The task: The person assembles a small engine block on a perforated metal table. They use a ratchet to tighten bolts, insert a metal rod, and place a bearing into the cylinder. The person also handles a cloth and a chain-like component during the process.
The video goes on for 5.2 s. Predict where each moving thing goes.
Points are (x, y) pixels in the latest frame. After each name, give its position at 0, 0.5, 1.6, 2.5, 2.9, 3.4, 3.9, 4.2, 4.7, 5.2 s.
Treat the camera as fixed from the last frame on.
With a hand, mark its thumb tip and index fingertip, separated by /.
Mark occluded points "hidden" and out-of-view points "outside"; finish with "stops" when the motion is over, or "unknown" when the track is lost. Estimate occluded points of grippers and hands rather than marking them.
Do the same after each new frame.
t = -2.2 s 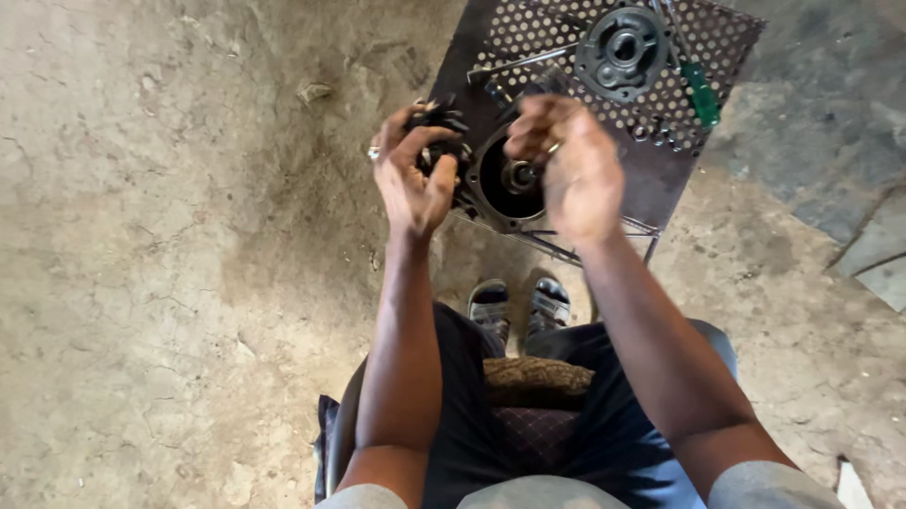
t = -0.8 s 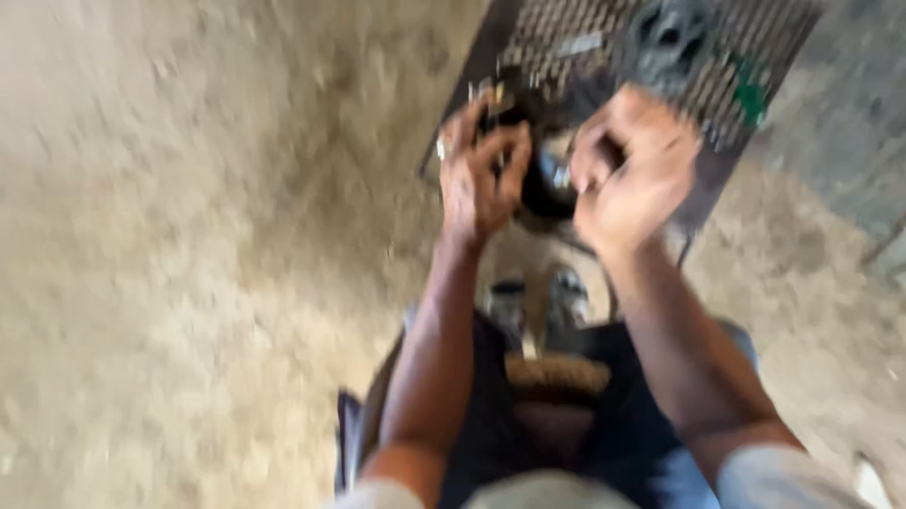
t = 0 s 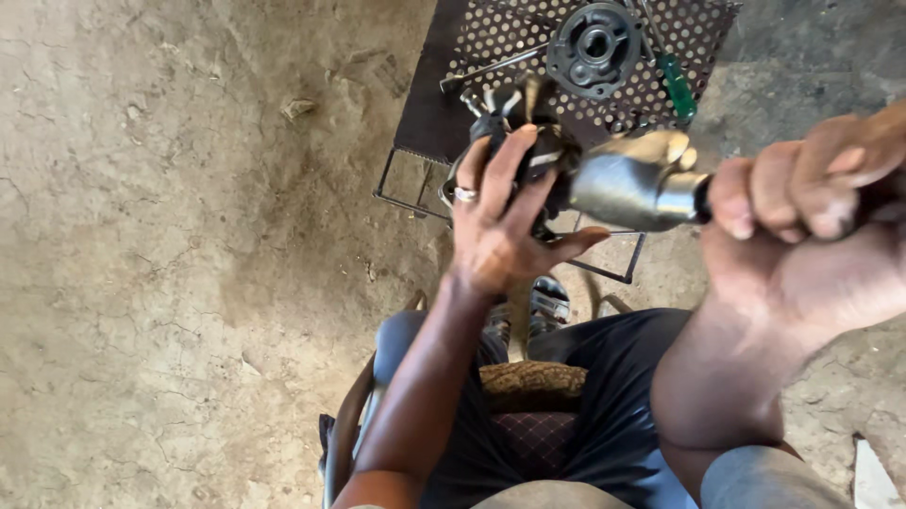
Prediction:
black cast metal engine housing: (527, 177) (509, 161) (535, 160) (535, 160) (535, 160) (535, 160) (535, 160) (535, 160) (535, 160) (513, 158)
shiny steel crankshaft: (634, 184) (564, 151) (495, 12) (487, 14) (496, 23) (494, 21) stops
black cloth with white pattern: (517, 141) (482, 131) (428, 67) (427, 69) (439, 72) (428, 69) (427, 55) (456, 27) (730, 106) (637, 178)
left hand: (595, 227)/(550, 168) (504, 174)/(488, 170) (456, 56)/(438, 27) (461, 79)/(418, 24) (476, 78)/(444, 27) (468, 54)/(452, 28) (466, 55)/(450, 8) outside (712, 172)/(704, 28) (466, 184)/(427, 158)
right hand: outside/(840, 199) (886, 71)/(807, 114) (720, 61)/(720, 61) (700, 70)/(706, 65) (697, 71)/(701, 69) (698, 74)/(701, 70) (704, 71)/(707, 67) (704, 61)/(703, 52) (730, 65)/(738, 18) (609, 165)/(615, 107)

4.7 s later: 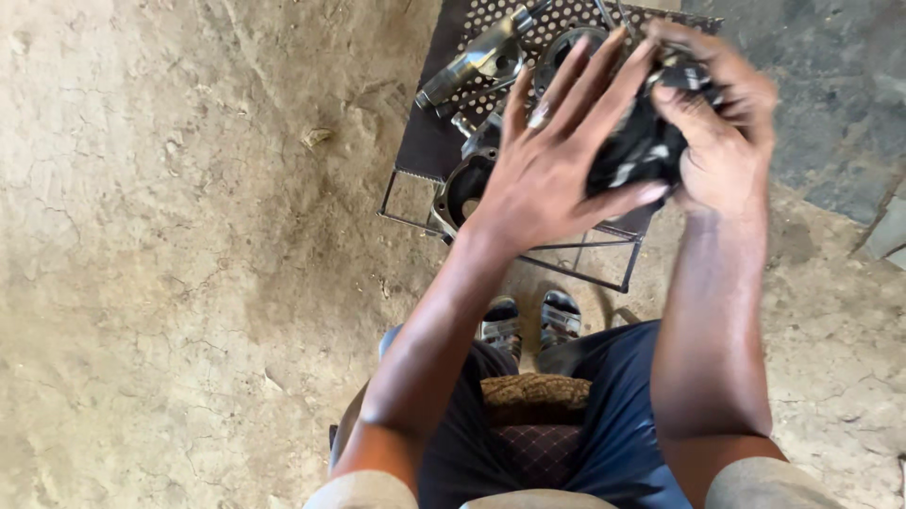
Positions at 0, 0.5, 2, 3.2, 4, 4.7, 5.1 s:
black cast metal engine housing: (470, 184) (495, 183) (481, 186) (425, 188) (456, 191) (471, 183) (470, 180)
black cloth with white pattern: (648, 127) (606, 196) (618, 189) stops
dark cover plate bolt: hidden hidden hidden hidden (417, 197) (444, 173) (445, 173)
dark cover plate bolt: hidden hidden hidden hidden (457, 213) (486, 185) (489, 182)
left hand: (660, 186)/(630, 60) (451, 210)/(419, 187) (442, 209)/(447, 197) (378, 214)/(382, 161) (422, 127)/(449, 136) (442, 120)/(468, 144) (445, 120)/(464, 150)
right hand: (657, 90)/(659, 49) (586, 184)/(589, 130) (509, 150)/(527, 152) (488, 187)/(474, 204) (480, 233)/(460, 234) (501, 218)/(479, 222) (501, 213)/(462, 234)

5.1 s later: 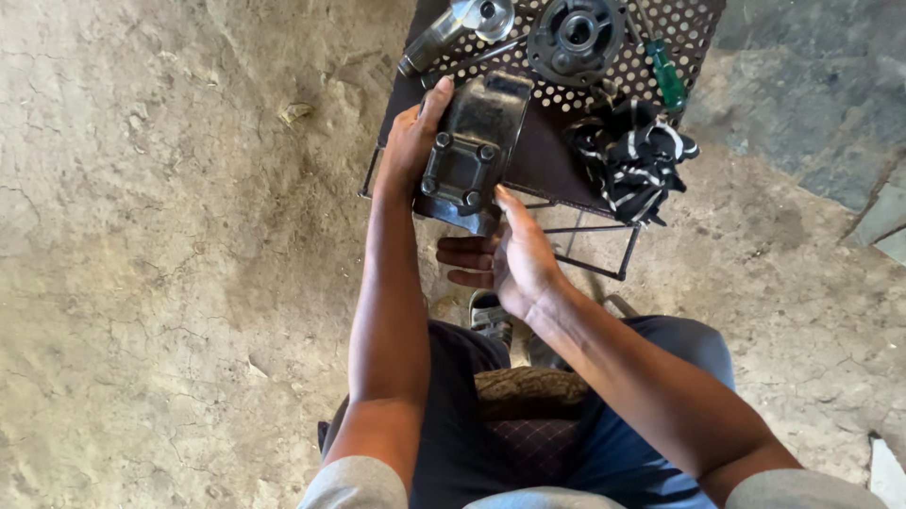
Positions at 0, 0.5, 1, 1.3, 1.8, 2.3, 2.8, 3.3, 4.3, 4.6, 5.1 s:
black cast metal engine housing: (474, 150) (462, 164) (457, 162) (462, 163) (453, 176) stops
left hand: (441, 79)/(458, 115) (446, 89)/(449, 90) (444, 86)/(446, 76) (440, 94)/(448, 83) (446, 144)/(451, 124) (450, 153)/(452, 139) (451, 159)/(454, 144) (457, 150)/(444, 150) (454, 159)/(446, 149) (461, 154)/(440, 149) (448, 162)/(455, 143)
right hand: (504, 188)/(456, 209) (526, 187)/(514, 238) (496, 174)/(498, 155) (487, 163)/(494, 151) (493, 159)/(502, 147) (500, 161)/(496, 152) (495, 170)/(506, 161) (498, 167)/(502, 158) stops

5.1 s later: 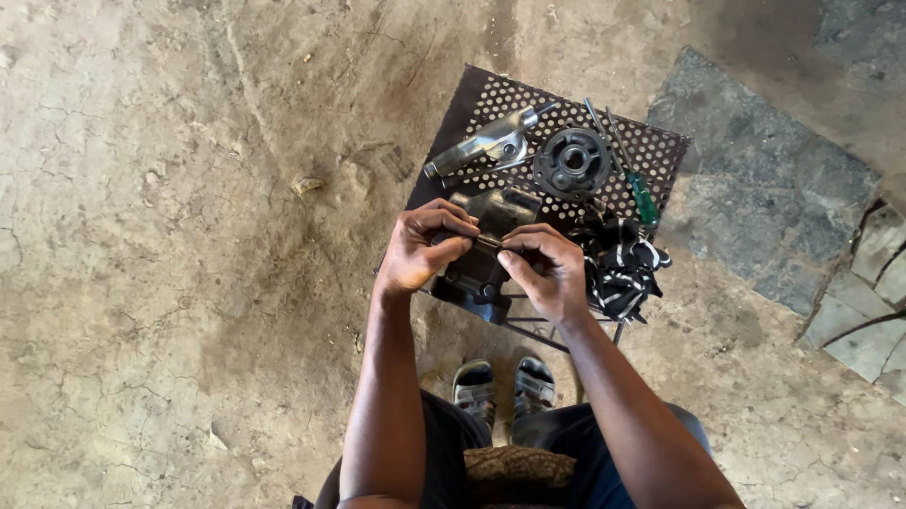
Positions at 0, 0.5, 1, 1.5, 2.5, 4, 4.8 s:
black cloth with white pattern: (623, 267) (623, 267) (623, 267) (623, 267) (623, 267) (595, 245) (723, 165)
left hand: (465, 246)/(472, 233) (481, 241)/(460, 234) (468, 247)/(470, 234) (482, 242)/(459, 238) (483, 242)/(463, 235) (471, 247)/(469, 232) (479, 251)/(474, 237)
right hand: (501, 256)/(506, 247) (497, 258)/(509, 247) (498, 260)/(507, 247) (503, 256)/(508, 246) (501, 256)/(507, 246) (597, 272)/(590, 221) (755, 152)/(786, 144)

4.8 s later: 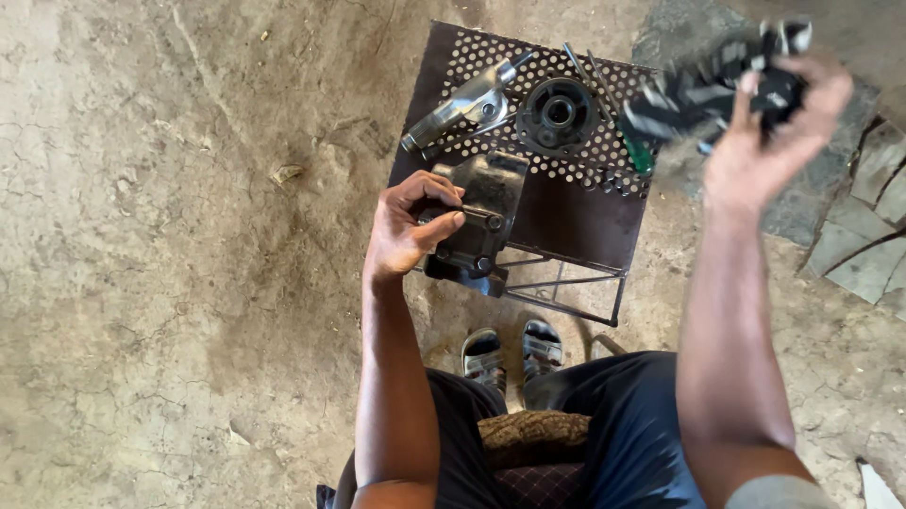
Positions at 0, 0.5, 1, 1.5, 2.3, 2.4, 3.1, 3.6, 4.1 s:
black cloth with white pattern: (715, 92) (650, 59) (644, 78) stops
left hand: (461, 220)/(454, 206) (465, 219)/(456, 205) (454, 216)/(454, 202) (451, 216)/(453, 196) (450, 221)/(450, 207) (457, 221)/(445, 210) (444, 227)/(454, 205) (462, 222)/(435, 212) (450, 223)/(453, 207)
right hand: (751, 72)/(785, 58) (630, 93)/(639, 76) (553, 166)/(555, 166) (485, 225)/(498, 210) (484, 233)/(489, 214) (479, 236)/(494, 213) (479, 235)/(501, 216) (482, 235)/(495, 212) (485, 235)/(491, 214)

